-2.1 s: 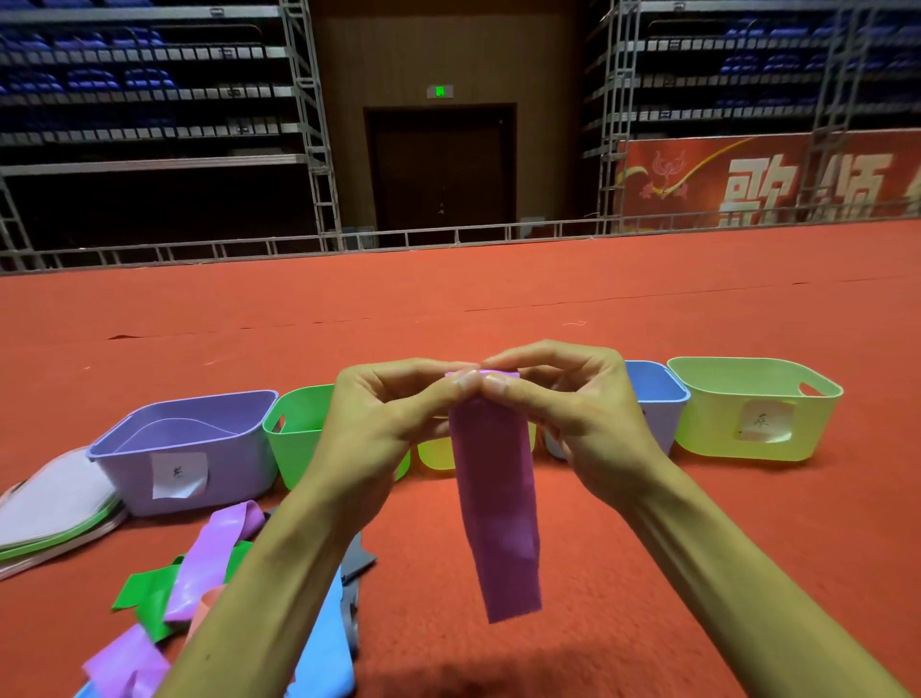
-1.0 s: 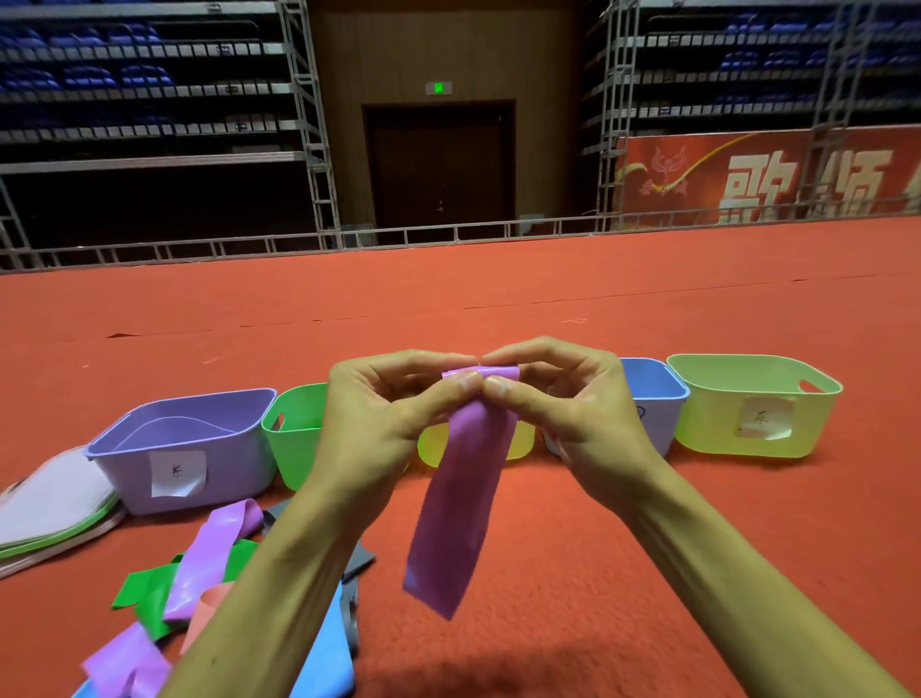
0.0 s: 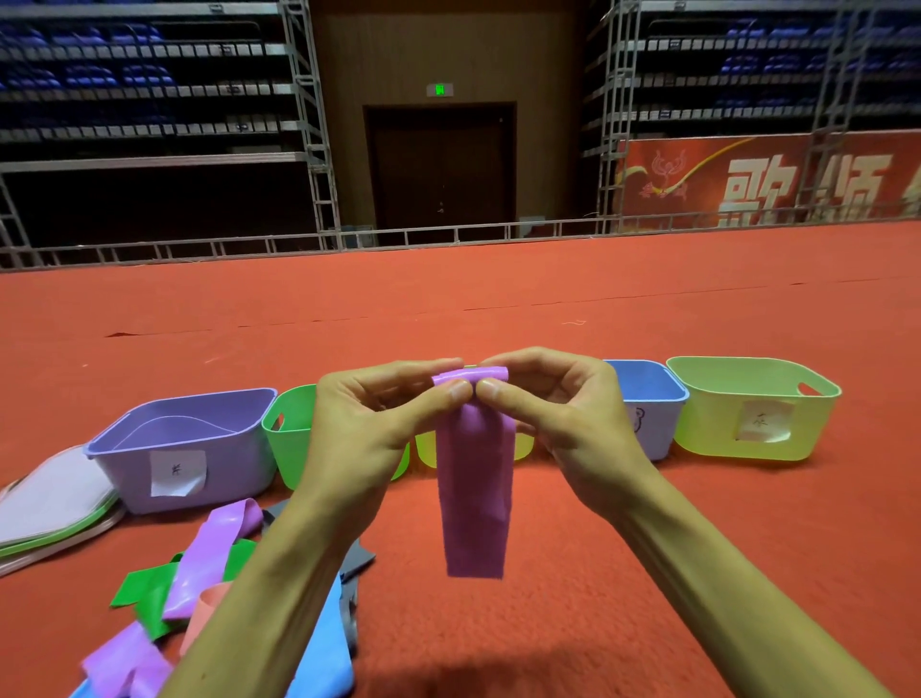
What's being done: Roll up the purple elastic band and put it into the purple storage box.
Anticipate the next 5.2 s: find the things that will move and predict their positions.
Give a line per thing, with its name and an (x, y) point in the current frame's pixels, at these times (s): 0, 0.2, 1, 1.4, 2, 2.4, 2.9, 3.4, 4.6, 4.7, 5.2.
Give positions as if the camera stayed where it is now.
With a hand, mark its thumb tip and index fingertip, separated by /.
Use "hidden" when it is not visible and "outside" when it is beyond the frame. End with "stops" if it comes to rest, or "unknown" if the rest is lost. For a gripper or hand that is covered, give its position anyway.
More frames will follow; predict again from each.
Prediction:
purple elastic band: (475, 472) (488, 472) (484, 471) (496, 471) (503, 459) (501, 453) (485, 456) (481, 455) (492, 462) (495, 457) (482, 445)
left hand: (465, 395)/(464, 367) (469, 405)/(465, 370) (473, 402)/(463, 372) (471, 395)/(475, 383) (467, 411)/(461, 378) (480, 398)/(474, 372) (465, 412)/(466, 380) (471, 401)/(475, 386) (472, 426)/(478, 389) (478, 431)/(477, 387) (474, 412)/(478, 391)
right hand: (486, 390)/(483, 371) (485, 385)/(482, 379) (489, 391)/(478, 384) (496, 391)/(493, 370) (482, 391)/(477, 387) (495, 388)/(489, 380) (485, 387)/(485, 382) (498, 399)/(486, 378) (489, 391)/(479, 402) (485, 389)/(481, 398) (490, 406)/(485, 380)

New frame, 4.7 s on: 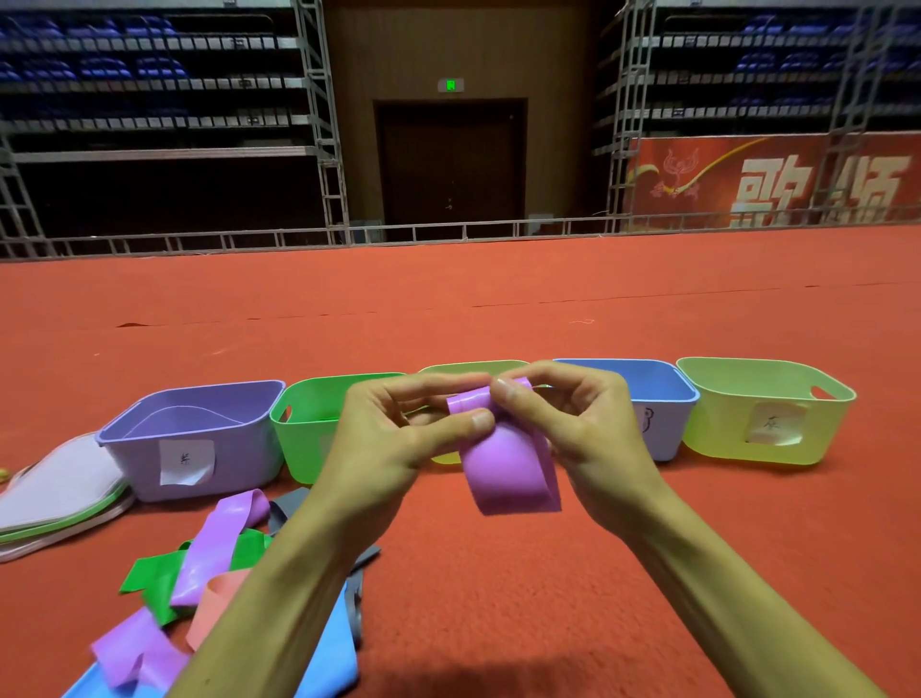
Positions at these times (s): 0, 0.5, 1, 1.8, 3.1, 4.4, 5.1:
purple elastic band: (505, 453) (493, 441) (498, 427) (488, 410) (469, 426) (262, 484) (212, 379)
left hand: (488, 427)/(488, 382) (485, 407)/(489, 387) (505, 419)/(487, 381) (500, 424)/(480, 387) (463, 434)/(457, 428) (260, 501)/(261, 474) (220, 388)/(215, 382)
right hand: (497, 384)/(492, 394) (501, 402)/(496, 375) (500, 396)/(492, 375) (492, 396)/(495, 398) (475, 469)/(483, 410) (270, 505)/(271, 478) (331, 469)/(345, 476)

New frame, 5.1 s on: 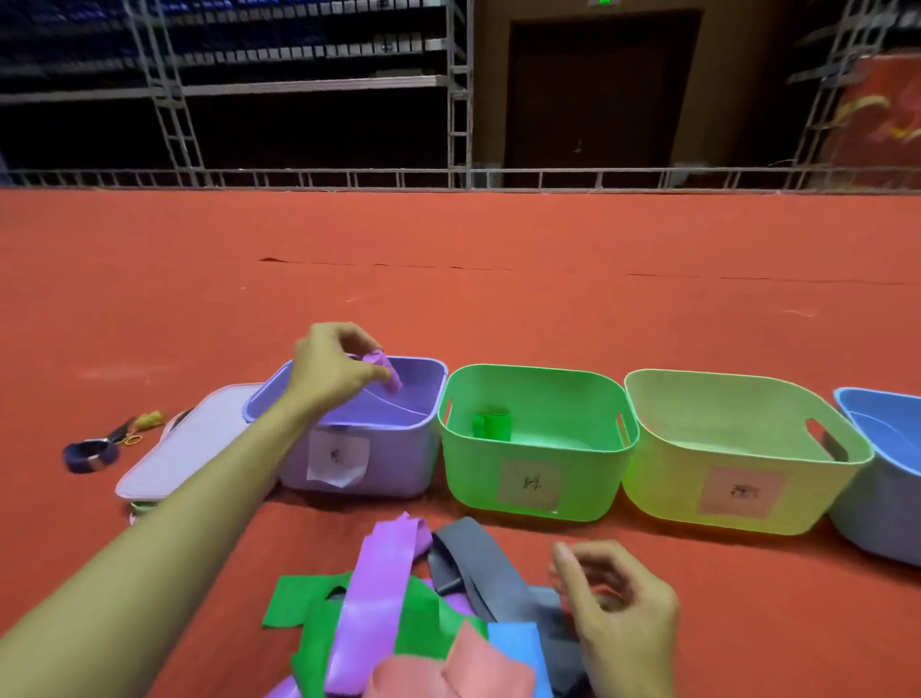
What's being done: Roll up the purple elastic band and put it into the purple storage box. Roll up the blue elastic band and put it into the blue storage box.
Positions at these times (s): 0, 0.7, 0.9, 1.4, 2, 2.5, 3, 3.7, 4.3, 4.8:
purple elastic band: (381, 370) (403, 391) (408, 397) (421, 410) hidden hidden hidden hidden hidden hidden
blue elastic band: (520, 656) (520, 656) (520, 656) (520, 656) outside (550, 690) (767, 664) (742, 603) (741, 501) (823, 648)
left hand: (387, 379)/(382, 371) (407, 402)/(414, 404) (406, 402)/(404, 405) (410, 373)/(389, 378) outside outside outside outside outside/(688, 678) outside
right hand: (549, 546)/(563, 556) (573, 569)/(588, 616) (573, 567)/(585, 614) (539, 587)/(551, 582) outside outside outside outside outside outside

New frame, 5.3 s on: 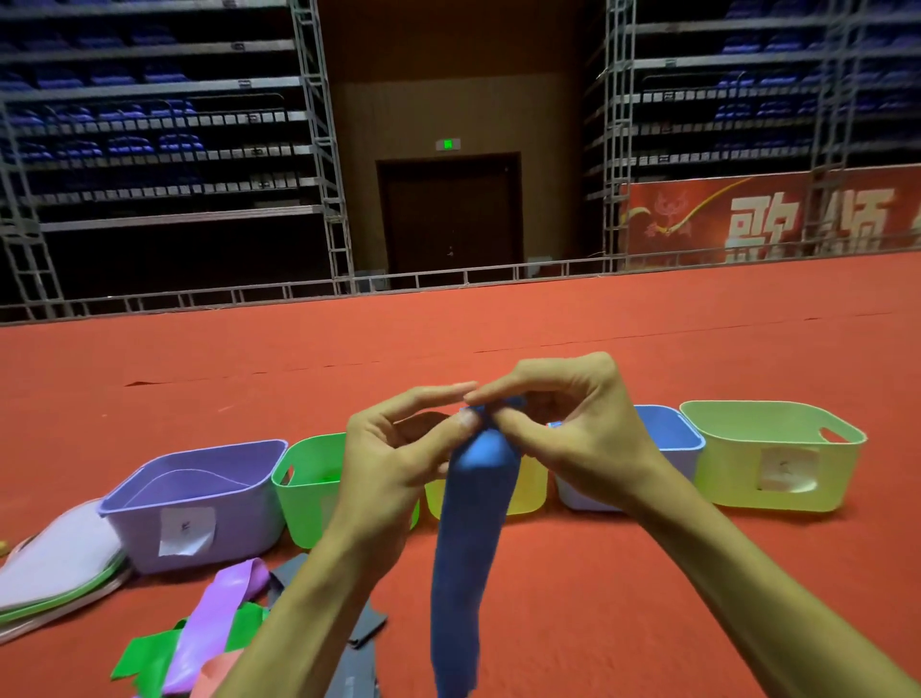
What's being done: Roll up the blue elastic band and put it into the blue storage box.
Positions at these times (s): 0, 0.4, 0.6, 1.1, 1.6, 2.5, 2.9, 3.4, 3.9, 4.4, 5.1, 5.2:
blue elastic band: (468, 544) (505, 548) (479, 536) (506, 540) (495, 524) (485, 536) (512, 549) (516, 547) (494, 532) (487, 518) (484, 531) (476, 521)
left hand: (476, 419)/(478, 393) (468, 388)/(491, 395) (467, 397)/(492, 392) (471, 391)/(483, 385) (478, 405)/(491, 385) (493, 425)/(494, 403) (494, 408)/(506, 408) (495, 428)/(498, 406) (495, 407)/(504, 415) (479, 413)/(482, 397) (482, 421)/(484, 398) (486, 421)/(485, 400)
right hand: (502, 405)/(473, 399) (500, 394)/(467, 385) (514, 399)/(474, 385) (500, 381)/(495, 389) (502, 399)/(500, 382) (495, 408)/(494, 414) (508, 426)/(505, 399) (509, 415)/(504, 412) (522, 406)/(509, 396) (493, 409)/(491, 385) (502, 421)/(496, 395) (500, 406)/(498, 396)

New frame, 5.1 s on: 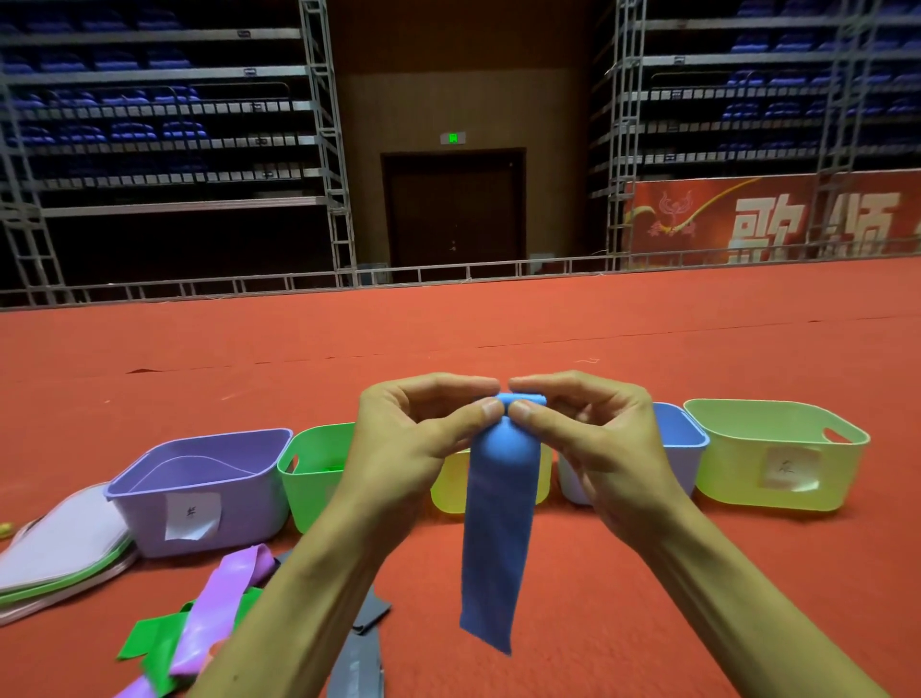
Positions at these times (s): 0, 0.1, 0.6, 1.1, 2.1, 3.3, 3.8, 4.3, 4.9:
blue elastic band: (499, 518) (491, 509) (528, 507) (519, 502) (519, 509) (510, 504) (508, 506) (502, 505) (517, 494)
left hand: (499, 411)/(500, 388) (501, 411)/(501, 390) (508, 392)/(515, 393) (502, 420)/(504, 397) (507, 417)/(502, 401) (498, 423)/(495, 404) (515, 420)/(505, 416) (497, 433)/(496, 410) (504, 435)/(504, 427)
right hand: (518, 411)/(512, 386) (517, 396)/(513, 387) (538, 396)/(533, 385) (536, 406)/(525, 390) (525, 411)/(517, 401) (512, 407)/(513, 413) (519, 416)/(514, 408) (513, 408)/(504, 425) (527, 448)/(521, 417)

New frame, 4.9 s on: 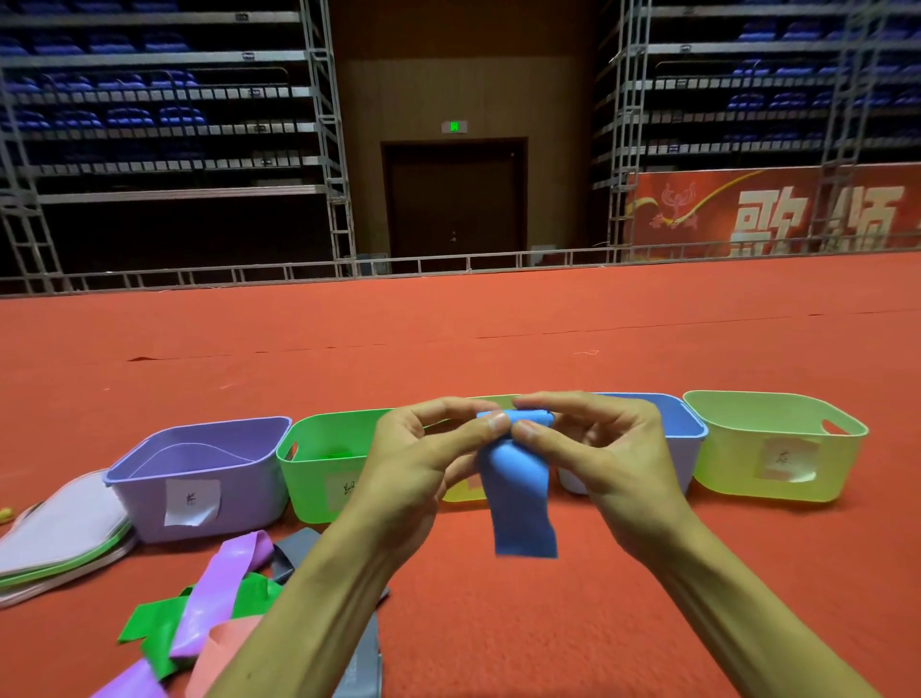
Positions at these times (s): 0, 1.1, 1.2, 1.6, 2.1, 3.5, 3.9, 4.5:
blue elastic band: (517, 482) (507, 469) (517, 470) (512, 464) (512, 456) (521, 435) (524, 436) (558, 444)
left hand: (503, 423)/(504, 415) (500, 439)/(500, 416) (512, 444)/(500, 411) (515, 442)/(502, 402) (499, 432)/(500, 417) (529, 467)/(513, 418) (515, 451)/(513, 430) (551, 467)/(545, 435)
right hand: (527, 436)/(521, 405) (524, 442)/(519, 407) (521, 433)/(511, 415) (528, 424)/(519, 416) (523, 433)/(515, 411) (536, 430)/(525, 420) (522, 451)/(526, 424) (569, 465)/(566, 433)

